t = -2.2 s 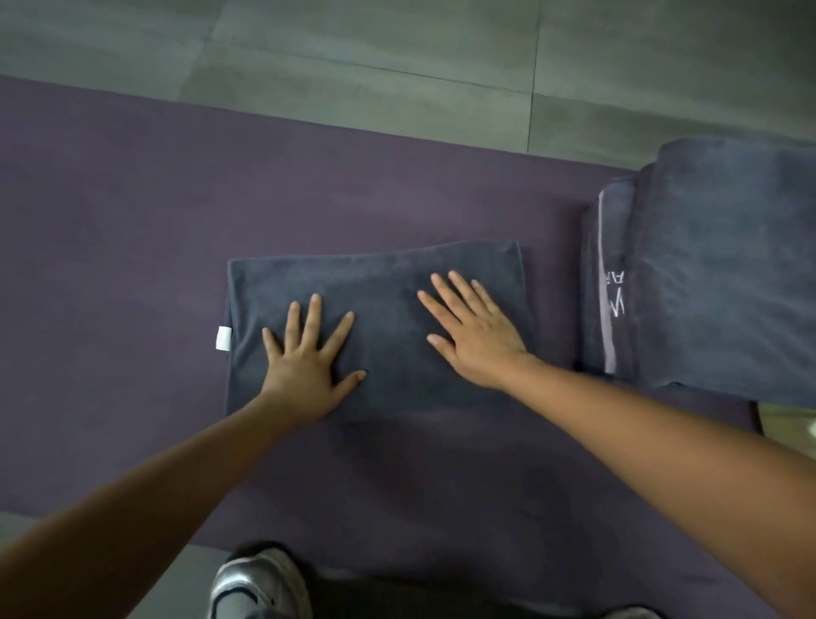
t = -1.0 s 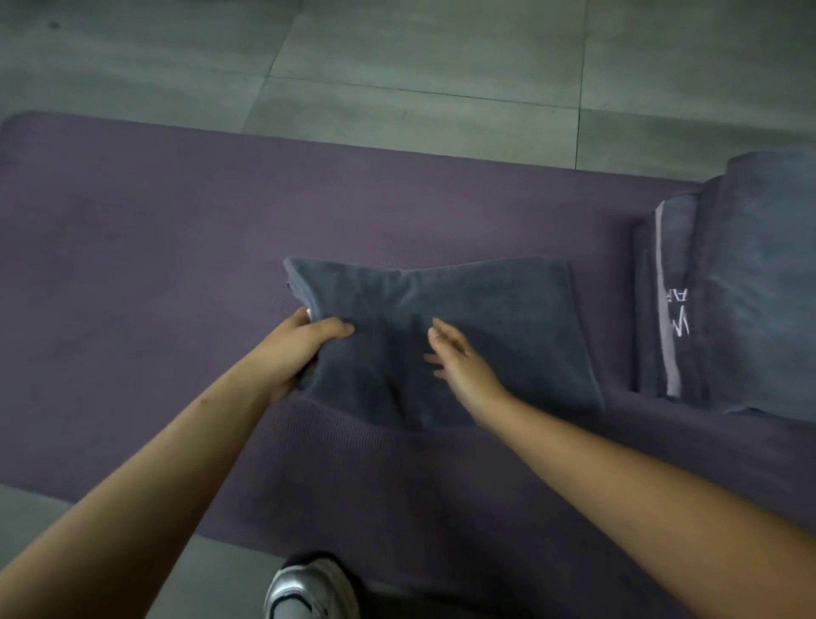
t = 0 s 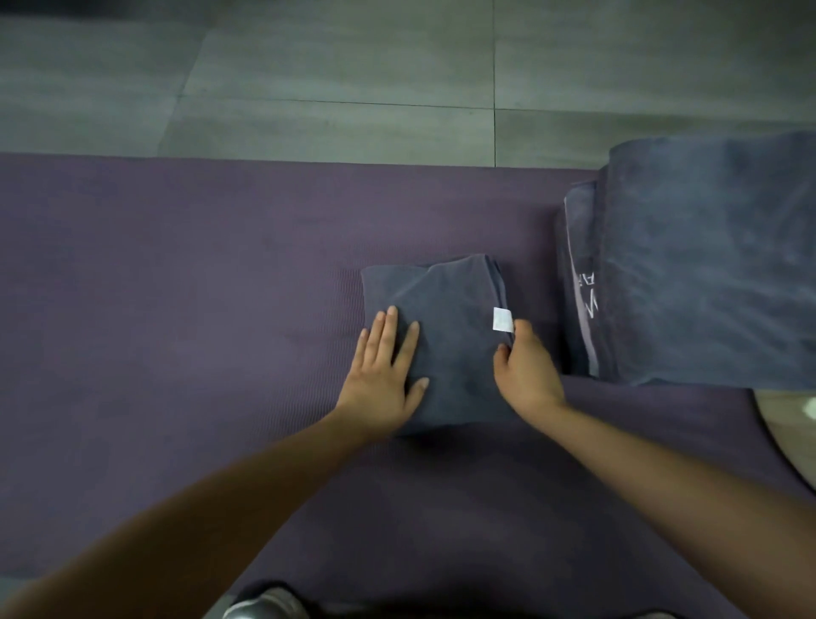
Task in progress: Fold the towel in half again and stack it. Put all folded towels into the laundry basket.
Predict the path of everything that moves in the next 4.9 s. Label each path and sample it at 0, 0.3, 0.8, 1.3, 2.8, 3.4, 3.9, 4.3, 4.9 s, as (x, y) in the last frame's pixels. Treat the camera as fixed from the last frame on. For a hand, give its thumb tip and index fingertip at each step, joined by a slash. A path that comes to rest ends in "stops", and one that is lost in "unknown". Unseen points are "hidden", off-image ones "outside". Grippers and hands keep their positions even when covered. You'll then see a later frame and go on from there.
gray towel with white tag: (437, 342) (439, 341) (441, 340) (433, 333) (710, 244) (709, 241) (647, 269) (654, 282) (627, 282)
stack of folded gray towels: (701, 262) (701, 262) (701, 262) (701, 262) (701, 262) (712, 292) (661, 312) (687, 311) (644, 317)
left hand: (427, 376)/(412, 321) (440, 383)/(421, 323) (406, 334)/(382, 284) (382, 315)/(375, 324) (666, 264)/(582, 266) (651, 258)/(619, 281) (635, 279)/(571, 301) (621, 256)/(558, 141) (631, 239)/(613, 190)
right hand: (504, 344)/(508, 337) (475, 347)/(480, 299) (478, 331)/(514, 288) (472, 314)/(484, 300) (779, 242)/(769, 251) (784, 238)/(721, 272) (697, 291)/(646, 304) (697, 275)/(814, 196) (684, 238)/(672, 197)

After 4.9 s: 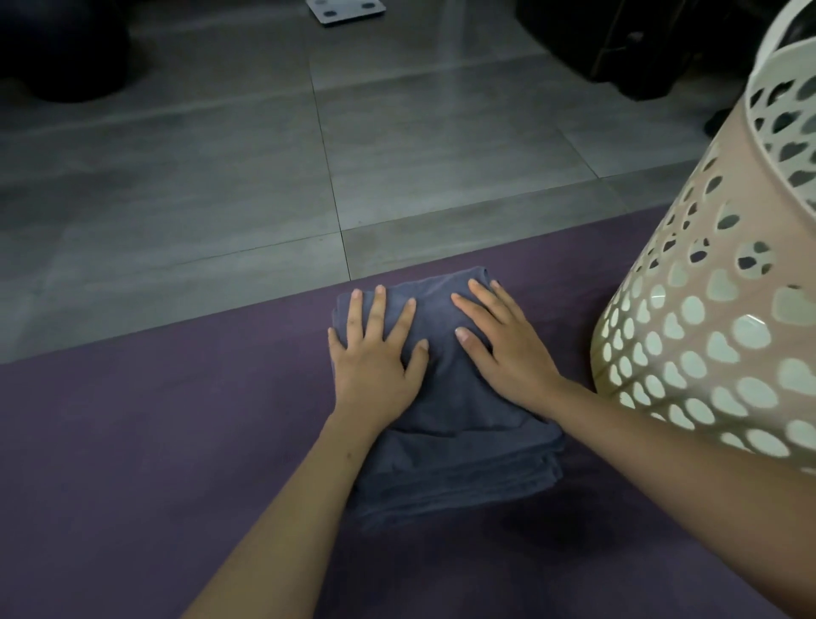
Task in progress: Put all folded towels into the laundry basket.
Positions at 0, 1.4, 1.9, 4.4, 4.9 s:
gray towel with white tag: (440, 373) (437, 373) (438, 373) outside outside
stack of folded gray towels: (446, 408) (447, 408) (448, 410) outside outside
left hand: (423, 340)/(409, 297) (389, 385)/(373, 382) (390, 392)/(377, 384) outside unknown
right hand: (459, 330)/(454, 291) (481, 385)/(462, 399) (480, 377)/(462, 397) unknown

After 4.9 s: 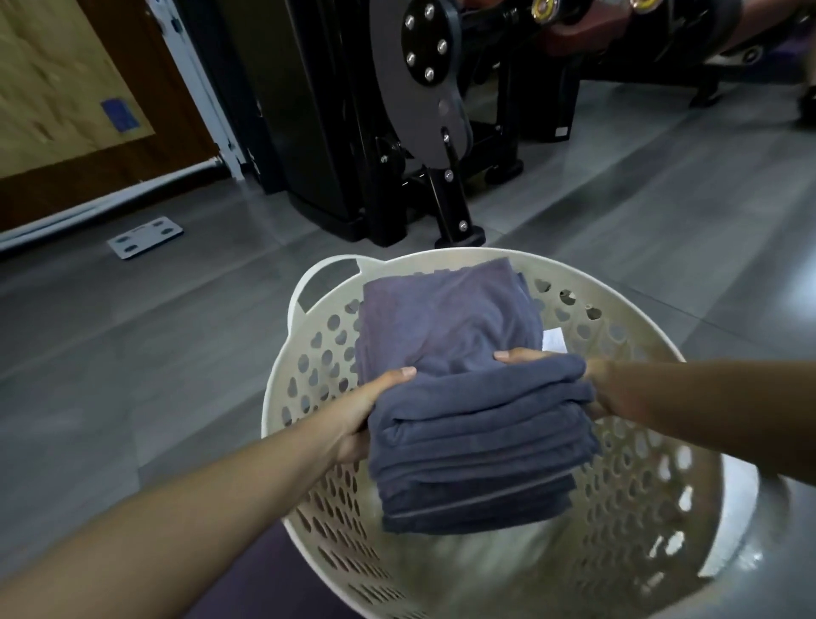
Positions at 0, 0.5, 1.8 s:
gray towel with white tag: (487, 392) (478, 431) (453, 458)
stack of folded gray towels: (491, 456) (475, 479) (462, 495)

